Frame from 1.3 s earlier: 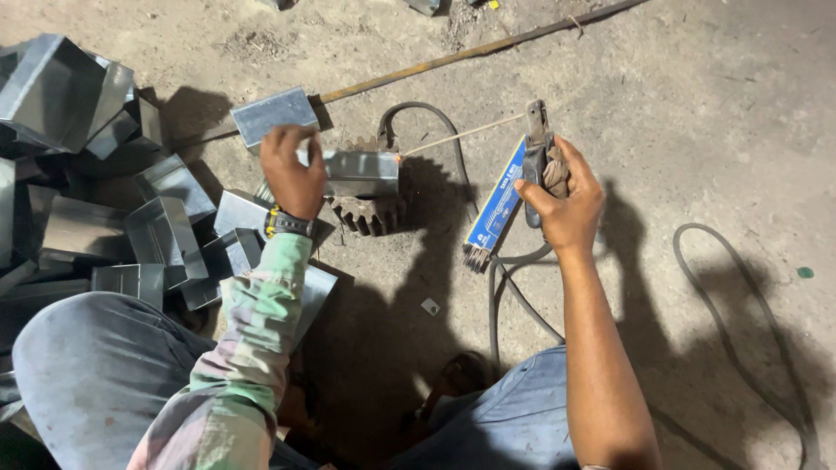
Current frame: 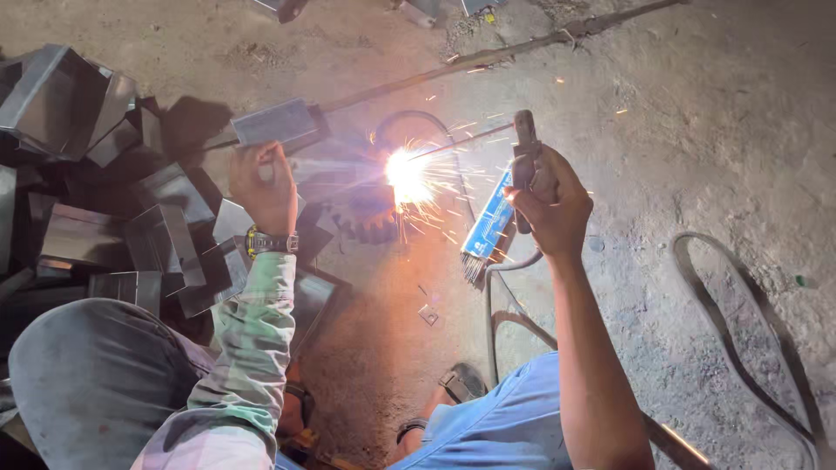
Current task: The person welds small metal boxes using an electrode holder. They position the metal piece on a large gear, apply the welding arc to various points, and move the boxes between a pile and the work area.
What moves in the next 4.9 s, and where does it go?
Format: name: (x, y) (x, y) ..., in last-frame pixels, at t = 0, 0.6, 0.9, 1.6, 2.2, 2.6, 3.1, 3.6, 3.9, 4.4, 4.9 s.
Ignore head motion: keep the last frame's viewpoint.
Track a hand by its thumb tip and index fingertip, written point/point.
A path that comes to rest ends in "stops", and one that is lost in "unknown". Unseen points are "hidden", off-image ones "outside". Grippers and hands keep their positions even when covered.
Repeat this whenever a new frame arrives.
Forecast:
electrode holder with welding rod: (525, 170) (563, 161) (582, 160) (594, 162) (570, 164) (564, 161) (544, 159) (528, 160) stops
galvanized sheet metal box: (345, 176) (361, 184) (362, 230) hidden hidden hidden hidden hidden hidden hidden hidden
galvanized sheet metal box: (214, 275) hidden hidden (247, 235) (252, 233) (334, 140) (359, 147) stops
left hand: (280, 150)/(276, 146) (351, 194)/(354, 177) (350, 205)/(354, 188) (275, 191)/(244, 201) (269, 220)/(256, 224) (370, 167)/(358, 173) (397, 185)/(381, 165) (296, 209)/(288, 201) (297, 207)/(289, 199) (299, 208)/(292, 202) (298, 209)/(290, 207)
right hand: (515, 189)/(534, 147) (544, 172)/(577, 138) (563, 169)/(593, 139) (576, 169)/(605, 139) (556, 172)/(584, 138) (549, 170)/(576, 137) (529, 174)/(561, 135) (516, 178)/(545, 137) (516, 177)/(546, 137) (518, 183)/(539, 139) (521, 181)/(540, 143)

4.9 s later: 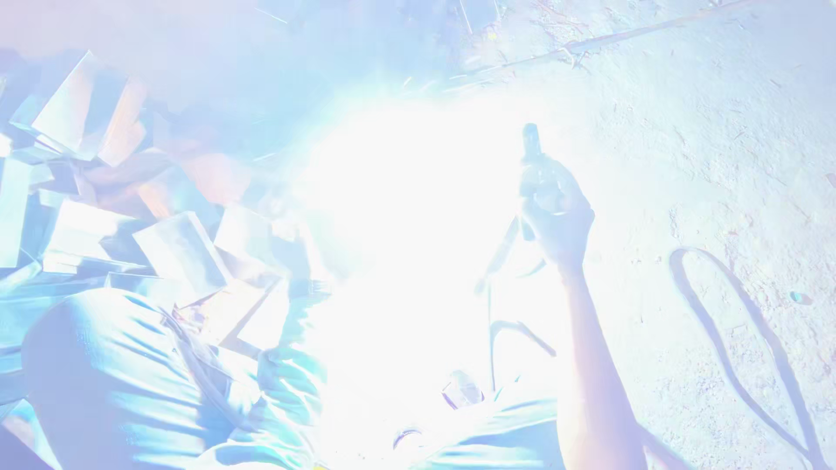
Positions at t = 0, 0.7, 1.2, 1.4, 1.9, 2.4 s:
electrode holder with welding rod: (532, 180) (532, 183) (543, 214) (540, 204) (515, 188) (518, 186)
right hand: (522, 200)/(542, 162) (519, 196)/(546, 163) (538, 194)/(536, 196) (533, 196)/(541, 187) (500, 216)/(540, 160) (511, 215)/(528, 163)

